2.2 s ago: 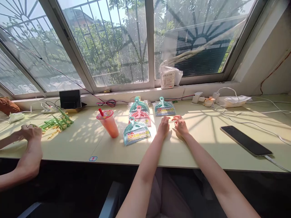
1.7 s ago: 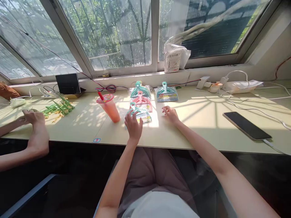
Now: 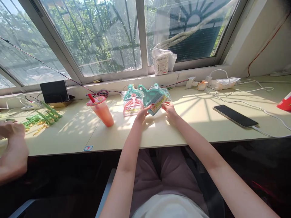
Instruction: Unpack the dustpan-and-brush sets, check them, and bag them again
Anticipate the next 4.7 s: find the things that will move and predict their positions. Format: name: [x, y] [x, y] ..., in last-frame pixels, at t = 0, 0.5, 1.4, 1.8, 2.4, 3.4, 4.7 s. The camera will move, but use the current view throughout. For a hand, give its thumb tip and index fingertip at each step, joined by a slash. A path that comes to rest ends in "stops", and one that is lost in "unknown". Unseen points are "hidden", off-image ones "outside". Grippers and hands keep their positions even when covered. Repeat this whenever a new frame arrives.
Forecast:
teal dustpan: [152, 99] [148, 106] [155, 106] [160, 101] [156, 100] [158, 109] [162, 117]
small teal brush: [154, 99] [150, 106] [157, 106] [161, 101] [158, 101] [160, 110] [197, 119]
colorful label card: [158, 104] [155, 107] [163, 105] [167, 102] [164, 102] [197, 105] hidden
clear plastic bag: [152, 99] [144, 104] [131, 105] stops
left hand: [152, 105]/[151, 102] [134, 101]/[137, 101] [122, 107]/[121, 107] [125, 108]/[114, 105] [148, 102]/[148, 102] [153, 102]/[154, 105] [153, 110]/[153, 114]
right hand: [161, 103]/[164, 102] [157, 105]/[160, 101] [164, 104]/[166, 99] [169, 102]/[173, 98] [165, 102]/[168, 99] [163, 102]/[164, 101] [190, 112]/[191, 108]

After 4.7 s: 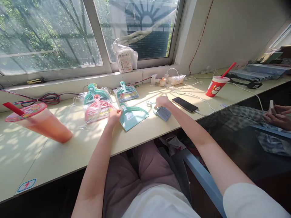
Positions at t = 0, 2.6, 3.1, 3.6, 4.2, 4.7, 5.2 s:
teal dustpan: [133, 117] hidden [126, 107] [117, 103] [117, 102] [123, 102] [123, 103]
small teal brush: [162, 113] hidden [128, 108] [120, 104] [119, 103] [125, 102] [124, 103]
colorful label card: hidden [163, 103] [155, 132] [127, 101] [123, 103] [128, 101] [127, 103]
right hand: [156, 108]/[156, 104] [156, 112]/[157, 107] [160, 127]/[148, 127] [122, 107]/[120, 102] [126, 102]/[127, 97] [131, 104]/[131, 102] [130, 106]/[130, 103]

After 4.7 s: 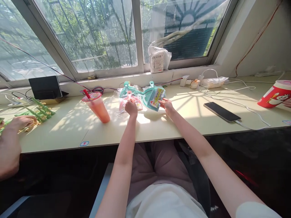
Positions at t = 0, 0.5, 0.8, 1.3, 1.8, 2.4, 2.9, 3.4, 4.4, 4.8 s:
teal dustpan: [151, 98] [151, 99] [150, 100] [151, 96] [151, 98] [152, 96] [150, 93] [153, 92] [147, 97] [146, 102]
small teal brush: [153, 98] [152, 99] [151, 100] [153, 96] [152, 98] [153, 96] [152, 95] [155, 93] [149, 97] [148, 102]
colorful label card: [157, 98] [155, 100] [155, 100] [157, 97] [156, 98] [156, 98] [157, 96] [159, 96] [153, 99] [152, 102]
clear plastic bag: [127, 104] [127, 103] [127, 102] [131, 91] [135, 92] [137, 92] [137, 93] [146, 90] [140, 87] [131, 90]
left hand: [133, 100]/[133, 99] [136, 103]/[135, 102] [133, 106]/[132, 107] [138, 100]/[138, 99] [139, 101]/[143, 102] [148, 104]/[150, 104] [136, 92]/[136, 89] [149, 98]/[148, 93] [136, 94]/[138, 93] [133, 96]/[128, 93]
right hand: [158, 101]/[159, 99] [157, 103]/[158, 100] [156, 103]/[156, 101] [158, 99]/[159, 97] [156, 100]/[157, 98] [156, 99]/[157, 98] [157, 99]/[158, 98] [157, 98]/[159, 97] [153, 101]/[155, 99] [153, 105]/[153, 102]

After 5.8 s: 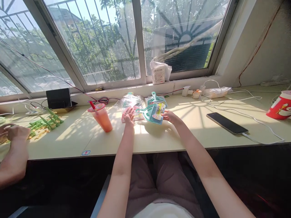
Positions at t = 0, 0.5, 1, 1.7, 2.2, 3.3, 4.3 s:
clear plastic bag: [131, 105] [134, 109] [139, 105] [141, 106] [136, 107] [137, 112] [144, 106]
left hand: [132, 110]/[130, 108] [135, 109]/[132, 106] [138, 109]/[131, 106] [139, 111]/[138, 106] [132, 110]/[136, 111] [133, 109]/[132, 109] [143, 112]/[140, 107]

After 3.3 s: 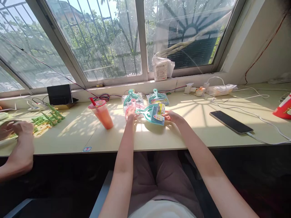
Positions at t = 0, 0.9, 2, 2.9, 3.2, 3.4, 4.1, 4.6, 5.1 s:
teal dustpan: hidden [155, 109] [155, 102] [158, 102] [156, 104] [159, 101] [155, 106] [155, 107] [153, 108]
small teal brush: hidden [157, 109] [156, 103] [160, 104] [158, 106] [161, 103] [157, 108] [157, 107] [155, 108]
clear plastic bag: [138, 109] [145, 104] [151, 99] [157, 101] [156, 103] [159, 101] [155, 106] [155, 106] [153, 107]
left hand: [134, 106]/[133, 106] [145, 109]/[141, 104] [155, 110]/[151, 104] [157, 112]/[161, 110] [154, 110]/[156, 106] [160, 115]/[161, 110] [154, 109]/[153, 107] [157, 114]/[161, 110] [155, 114]/[157, 105]

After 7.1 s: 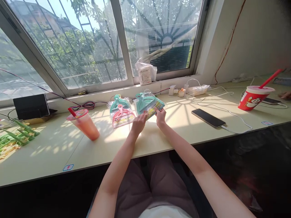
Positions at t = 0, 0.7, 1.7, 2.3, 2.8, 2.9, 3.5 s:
teal dustpan: [149, 104] [148, 103] [142, 106] [143, 106] [141, 106] [142, 107] [140, 106]
small teal brush: [150, 106] [149, 105] [144, 108] [145, 108] [143, 108] [144, 108] [141, 108]
colorful label card: [153, 110] [152, 109] [147, 112] [147, 111] [145, 112] stops
clear plastic bag: [149, 104] [149, 103] [143, 107] [144, 107] [142, 107] [143, 107] [140, 107]
left hand: [143, 118]/[146, 116] [141, 112]/[135, 109] [132, 108]/[135, 107] [133, 109]/[132, 108] [132, 109]/[137, 107] [137, 110]/[140, 108] [138, 110]/[136, 109]

